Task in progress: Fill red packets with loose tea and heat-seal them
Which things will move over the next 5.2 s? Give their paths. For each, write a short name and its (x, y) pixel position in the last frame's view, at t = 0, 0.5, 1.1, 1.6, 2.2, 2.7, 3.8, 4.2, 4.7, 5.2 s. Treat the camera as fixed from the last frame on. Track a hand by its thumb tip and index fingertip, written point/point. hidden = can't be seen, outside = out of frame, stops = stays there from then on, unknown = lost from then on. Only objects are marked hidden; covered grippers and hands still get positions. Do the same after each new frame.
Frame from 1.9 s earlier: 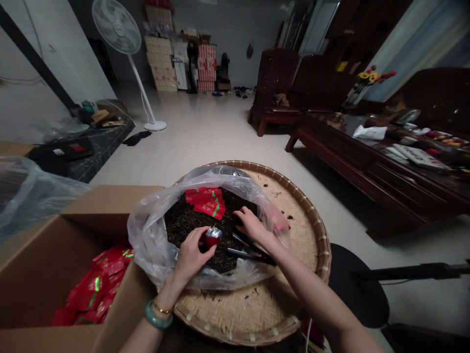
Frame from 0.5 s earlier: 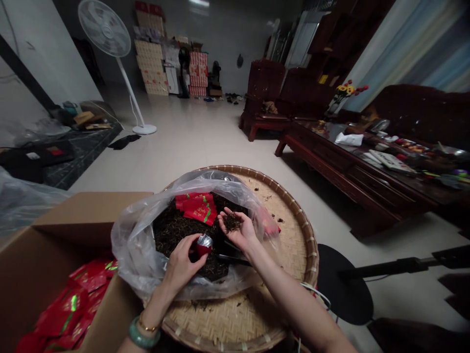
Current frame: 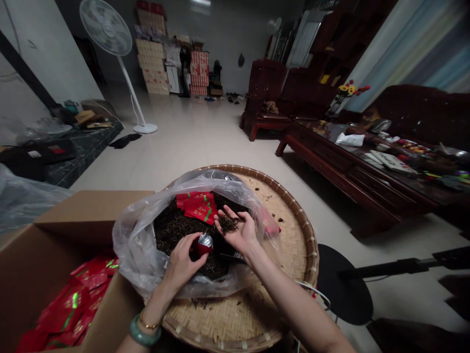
red tea packet: (203, 245) (203, 245) (204, 247) (200, 247) (199, 247) (200, 247) (199, 249) (198, 248) (199, 255) (204, 256)
handful of loose tea: (228, 224) (225, 233) (211, 238) (210, 235) (207, 237) hidden hidden hidden hidden hidden
right hand: (236, 213)/(227, 207) (226, 222)/(222, 221) (218, 251)/(206, 236) (215, 245)/(205, 233) (213, 242)/(204, 235) (212, 242)/(201, 239) (202, 264)/(204, 249) (200, 256)/(204, 250) (213, 244)/(206, 245) (205, 239)/(209, 242)

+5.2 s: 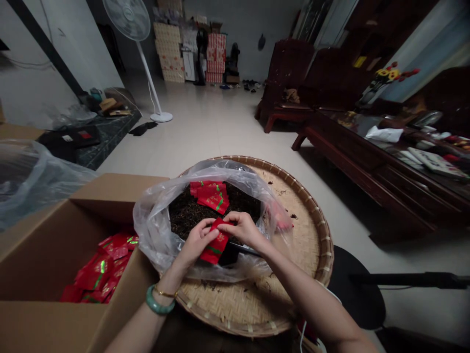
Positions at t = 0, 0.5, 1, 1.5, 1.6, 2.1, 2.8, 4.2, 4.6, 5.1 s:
black handheld heat sealer: (246, 250) (246, 250) (246, 250) (245, 242) (247, 238) (237, 235) (239, 232) (240, 223) (237, 230) (249, 223)
left hand: (220, 232)/(219, 227) (229, 257)/(225, 250) (230, 242)/(229, 237) (226, 241)/(225, 234) (225, 241)/(224, 235) (231, 255)/(229, 250) (233, 252)/(230, 248) (233, 251)/(229, 249) (234, 251)/(230, 246) (231, 247)/(228, 245)
right hand: (217, 226)/(220, 230) (215, 225)/(228, 234) (230, 225)/(231, 220) (245, 248)/(241, 233) (247, 245)/(243, 232) (235, 244)/(226, 229) (236, 239)/(229, 228) (239, 231)/(234, 221) (235, 237)/(230, 229) (243, 231)/(242, 221)

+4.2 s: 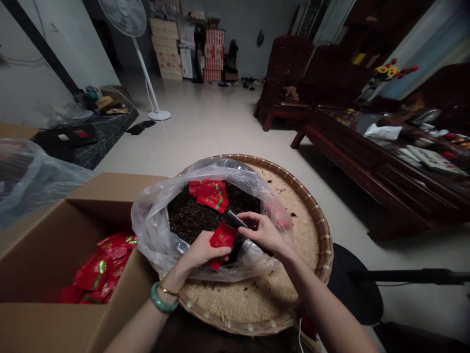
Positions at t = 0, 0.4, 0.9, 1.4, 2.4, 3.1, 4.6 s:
red tea packet: (214, 199) (214, 199) (214, 199) (214, 199) (210, 200) (219, 223) (225, 228)
black handheld heat sealer: (239, 223) (237, 230) (248, 222) (250, 228) (256, 243) stops
left hand: (233, 250)/(229, 248) (233, 250)/(230, 246) (230, 247)/(227, 245) (234, 255)/(230, 251) (199, 217)/(194, 209) (216, 226)/(216, 230) (215, 230)/(215, 224)
right hand: (238, 230)/(234, 220) (234, 236)/(229, 228) (243, 230)/(242, 220) (226, 224)/(227, 224) (219, 209)/(219, 199) (221, 220)/(221, 201) (231, 228)/(228, 229)

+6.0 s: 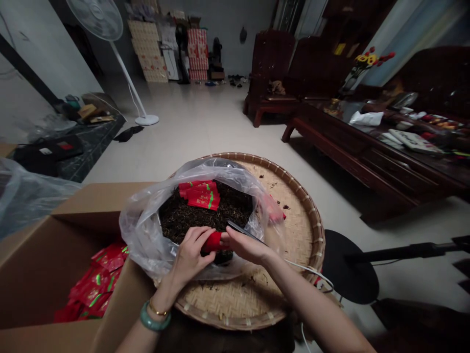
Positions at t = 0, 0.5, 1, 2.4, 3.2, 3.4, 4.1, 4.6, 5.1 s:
handful of loose tea: hidden hidden hidden (234, 206) (236, 210) (236, 210) (231, 213) (222, 222) (214, 228)
left hand: (211, 247)/(217, 231) (208, 244)/(209, 228) stops
right hand: (226, 227)/(205, 246) (240, 213)/(225, 208) (229, 213)/(221, 214) (232, 212)/(229, 207) (238, 201)/(235, 198) (238, 201)/(235, 198) (232, 203)/(227, 198) (233, 203)/(219, 205) (227, 208)/(213, 208)

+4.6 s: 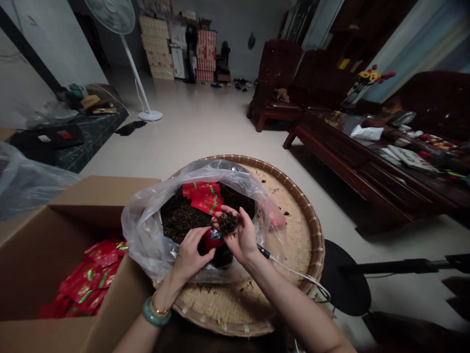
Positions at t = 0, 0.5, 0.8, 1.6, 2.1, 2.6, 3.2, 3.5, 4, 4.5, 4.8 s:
red tea packet: (211, 239) (209, 240) (208, 238) (208, 239) (206, 241) (207, 240) (207, 241) (207, 241) (209, 236) (210, 250) (204, 236)
black handheld heat sealer: (259, 250) (259, 250) (259, 250) (259, 250) (259, 250) (259, 250) (259, 250) (259, 250) (250, 245) (242, 241) (237, 238)
handful of loose tea: (227, 225) (219, 230) (218, 231) hidden hidden hidden hidden hidden hidden hidden hidden
left hand: (211, 245)/(212, 229) (211, 245)/(210, 229) (211, 245)/(209, 227) (210, 246)/(209, 227) (210, 247)/(209, 227) (210, 246)/(209, 228) (211, 246)/(209, 228) (210, 246)/(209, 228) (213, 242)/(211, 234) (221, 252)/(220, 243) (215, 236)/(214, 231)
right hand: (239, 206)/(225, 208) (233, 211)/(219, 210) (232, 218)/(215, 215) (219, 241)/(207, 235) (212, 242)/(207, 218) (216, 236)/(211, 232) (217, 234)/(210, 233) (208, 243)/(209, 235) (218, 231)/(214, 224) (204, 228)/(213, 235) (233, 240)/(231, 223)

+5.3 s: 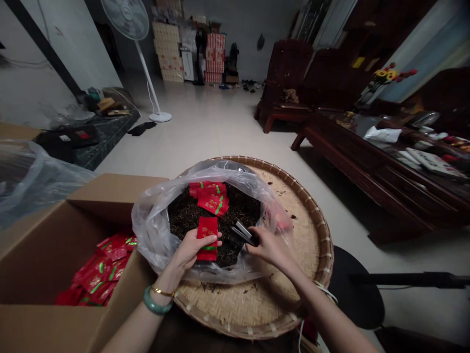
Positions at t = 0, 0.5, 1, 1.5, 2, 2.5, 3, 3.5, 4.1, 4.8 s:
red tea packet: (207, 238) (214, 249) (216, 249) (215, 246) (214, 250) (214, 246) (218, 250) (186, 238) hidden hidden
red tea packet: (213, 202) (213, 202) (213, 202) (213, 202) (213, 202) (213, 202) (213, 202) (213, 202) (210, 211) (211, 239)
black handheld heat sealer: (246, 235) (233, 230) (232, 229) (235, 227) (232, 230) (236, 225) (237, 236) (238, 248) (238, 248) hidden
left hand: (219, 235)/(216, 231) (227, 245)/(224, 241) (225, 261)/(223, 252) (226, 244)/(223, 242) (226, 245)/(223, 242) (225, 243)/(222, 241) (229, 250)/(225, 248) (178, 237)/(191, 225) (198, 220)/(195, 210) (210, 234)/(212, 237)
right hand: (248, 245)/(246, 232) (234, 239)/(229, 228) (234, 235)/(228, 229) (235, 234)/(230, 227) (232, 238)/(229, 228) (236, 233)/(232, 224) (228, 228)/(226, 224) (226, 211)/(223, 216) (213, 214)/(212, 217) (213, 228)/(207, 220)

